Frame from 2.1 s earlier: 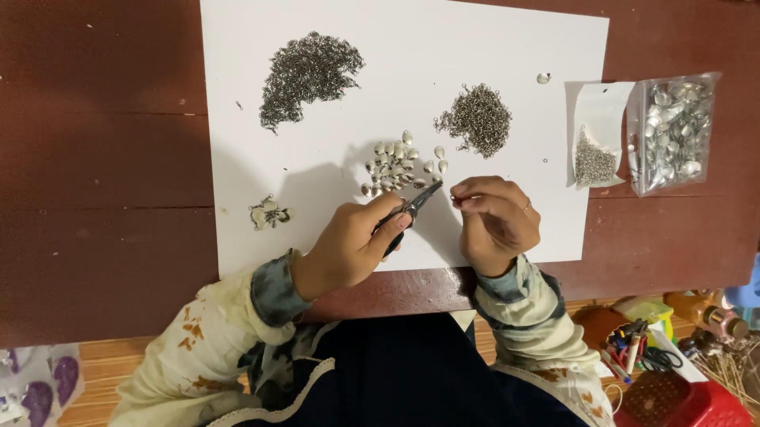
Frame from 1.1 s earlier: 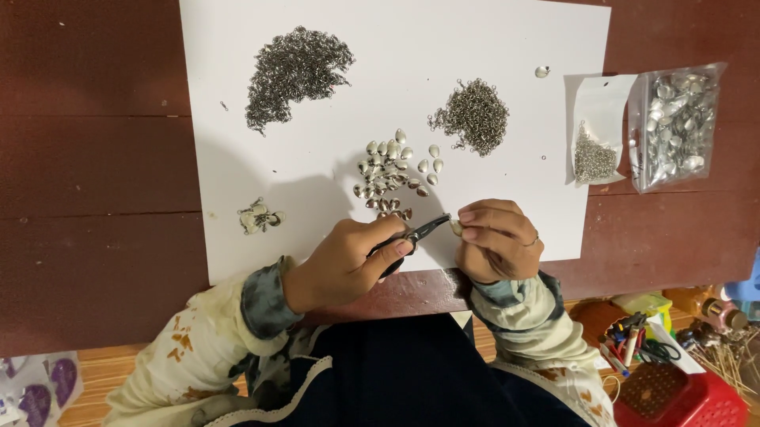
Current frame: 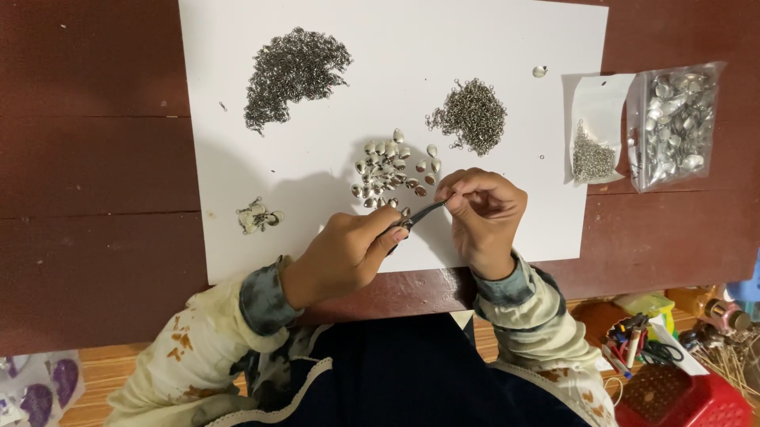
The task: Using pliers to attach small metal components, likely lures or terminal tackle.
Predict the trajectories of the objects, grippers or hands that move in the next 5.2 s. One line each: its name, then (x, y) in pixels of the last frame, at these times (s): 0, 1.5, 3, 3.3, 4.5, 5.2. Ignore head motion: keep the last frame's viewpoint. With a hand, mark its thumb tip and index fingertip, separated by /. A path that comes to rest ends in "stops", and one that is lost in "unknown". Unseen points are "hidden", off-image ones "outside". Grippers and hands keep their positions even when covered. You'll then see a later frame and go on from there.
black-handled bent-nose pliers: (406, 223) (386, 208) (387, 208) (385, 208) (386, 212) (386, 216)
small metal swivel with ring: (448, 200) (423, 200) (422, 196) (421, 196) (423, 203) (418, 204)
left hand: (397, 227)/(396, 238) (347, 212)/(359, 204) (351, 217)/(363, 212) (352, 218)/(360, 216) (352, 213)/(363, 202) (381, 228)/(380, 209)
right hand: (446, 195)/(456, 193) (419, 193)/(414, 197) (420, 189)/(414, 192) (418, 190)/(412, 195) (423, 191)/(415, 195) (413, 203)/(407, 203)

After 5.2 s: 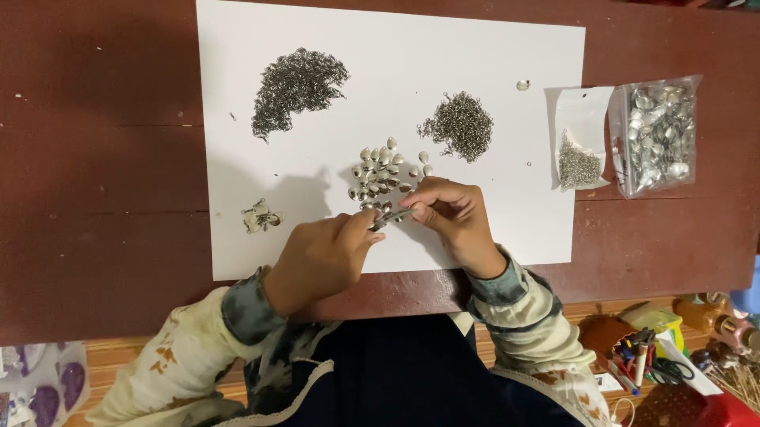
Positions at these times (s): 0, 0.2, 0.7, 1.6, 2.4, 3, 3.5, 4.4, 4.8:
black-handled bent-nose pliers: (382, 219) (373, 222) (297, 216) (240, 196) (378, 192) (392, 190) (396, 212) (400, 217) (398, 221)
small metal swivel with ring: (412, 209) (387, 212) (309, 222) hidden hidden hidden hidden hidden hidden
small metal swivel with ring: hidden hidden hidden hidden hidden (436, 159) (431, 185) (433, 196) (430, 200)
left hand: (378, 231)/(377, 214) (386, 234)/(381, 211) (308, 231)/(291, 237) (257, 211)/(256, 214) (383, 207)/(374, 211) (384, 201)/(398, 194) (387, 223)/(401, 204) (390, 228)/(406, 215) (391, 233)/(405, 217)
right hand: (408, 209)/(402, 209) (387, 218)/(385, 218) (312, 220)/(308, 219) (464, 134)/(464, 115) (485, 119)/(484, 121) (435, 161)/(443, 156) (434, 180)/(436, 174) (429, 200)/(439, 195) (429, 205)/(436, 196)

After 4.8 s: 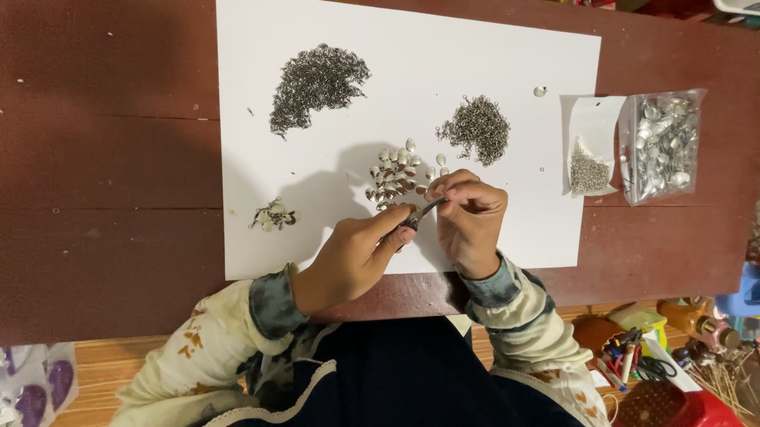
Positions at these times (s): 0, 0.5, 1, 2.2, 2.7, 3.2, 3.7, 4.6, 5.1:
black-handled bent-nose pliers: (412, 219) (413, 222) (411, 226) (410, 226) (409, 226) (396, 199) stops
small metal swivel with ring: (444, 199) (446, 200) (446, 206) (447, 207) (442, 206) (421, 171) stops
left hand: (405, 231)/(419, 216) (404, 233)/(418, 214) (401, 237)/(418, 219) (402, 236)/(418, 218) (402, 236)/(410, 235) (388, 209)/(394, 221) (386, 208)/(392, 220) (387, 211)/(391, 221) (387, 212)/(391, 226)
right hand: (443, 204)/(449, 195) (443, 204)/(454, 197) (439, 211)/(452, 206) (439, 208)/(452, 208) (435, 207)/(448, 207) (438, 201)/(446, 174) (413, 194)/(421, 179) (414, 188)/(419, 180) (429, 187)/(426, 175)

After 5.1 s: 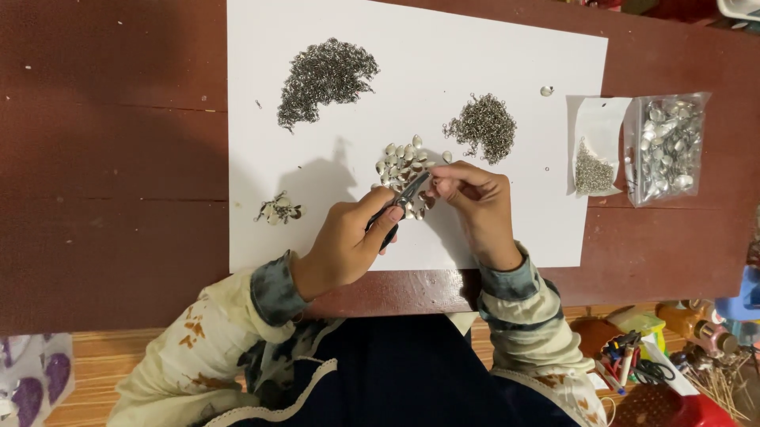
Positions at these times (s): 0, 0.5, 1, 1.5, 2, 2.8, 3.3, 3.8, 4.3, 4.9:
black-handled bent-nose pliers: (401, 199) (410, 219) (411, 234) (411, 240) (413, 248) (412, 260) (405, 233) (406, 220) (393, 223) (384, 214)
silver teardrop spinner blade: (433, 190) (451, 209) (451, 224) (452, 233) (455, 242) (459, 254) hidden hidden hidden hidden
small metal swivel with ring: (429, 172) (439, 197) (446, 215) (447, 223) (450, 233) (453, 251) (442, 217) (445, 214) (433, 214) (422, 206)
left hand: (394, 208)/(398, 222) (399, 226)/(402, 239) (402, 235)/(402, 247) (404, 242)/(404, 258) (406, 250)/(406, 266) (404, 256)/(398, 275) (393, 237)/(397, 248) (383, 222)/(404, 208) (376, 230)/(377, 225) (354, 218)/(361, 210)
right hand: (436, 183)/(433, 172) (444, 201)/(454, 208) (450, 217)/(456, 229) (455, 229)/(457, 239) (461, 229)/(462, 245) (467, 254)/(467, 257) (439, 213)/(443, 212) (443, 211)/(448, 210) (431, 208)/(437, 209) (416, 200)/(414, 205)

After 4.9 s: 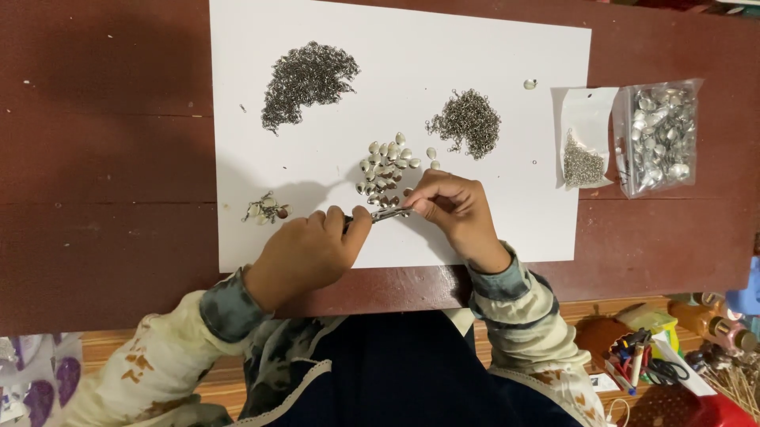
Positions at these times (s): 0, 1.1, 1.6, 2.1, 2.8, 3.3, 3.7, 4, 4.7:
black-handled bent-nose pliers: (375, 217) (380, 215) (380, 215) (380, 216) (278, 211) (258, 201) (318, 210) (375, 197) (377, 186)
small metal swivel with ring: (412, 208) (415, 206) (414, 206) (361, 207) (288, 209) hidden hidden hidden hidden
left hand: (346, 222)/(352, 214) (350, 226)/(357, 221) (350, 223)/(358, 211) (391, 224)/(386, 213) (281, 219)/(261, 234) (268, 212)/(258, 209) (329, 222)/(318, 215) (383, 208)/(368, 202) (384, 197)/(377, 198)
right hand: (406, 202)/(404, 207) (412, 199)/(403, 202) (413, 200)/(404, 201) (397, 209)/(394, 214) (293, 209)/(285, 211) (340, 182)/(325, 178) (470, 143)/(478, 118) (482, 122)/(478, 122) (493, 121)/(495, 122)

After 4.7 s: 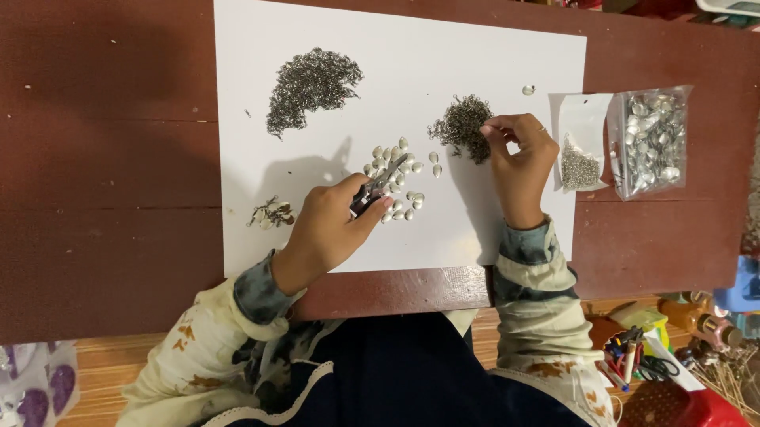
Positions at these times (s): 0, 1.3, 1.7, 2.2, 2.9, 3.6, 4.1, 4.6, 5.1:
black-handled bent-nose pliers: (374, 189) (378, 195) (379, 196) (404, 211) (405, 218) (406, 219) (406, 223) (391, 201) (386, 197)
small metal swivel with ring: hidden (475, 137) (470, 142) (439, 187) (439, 200) (438, 200) (434, 205) (416, 175) (410, 172)
left hand: (381, 199)/(374, 200) (384, 205)/(376, 206) (385, 203)/(383, 202) (394, 220)/(407, 203) (395, 230)/(413, 206) (396, 230)/(412, 211) (397, 230)/(404, 234) (383, 211)/(389, 225) (377, 206)/(384, 223)
right hand: (487, 125)/(489, 126) (475, 134)/(483, 133) (471, 141)/(476, 139) (448, 185)/(454, 182) (435, 206)/(443, 200) (432, 205)/(444, 201) (431, 207)/(440, 203) (439, 178)/(448, 164) (410, 181)/(411, 173)

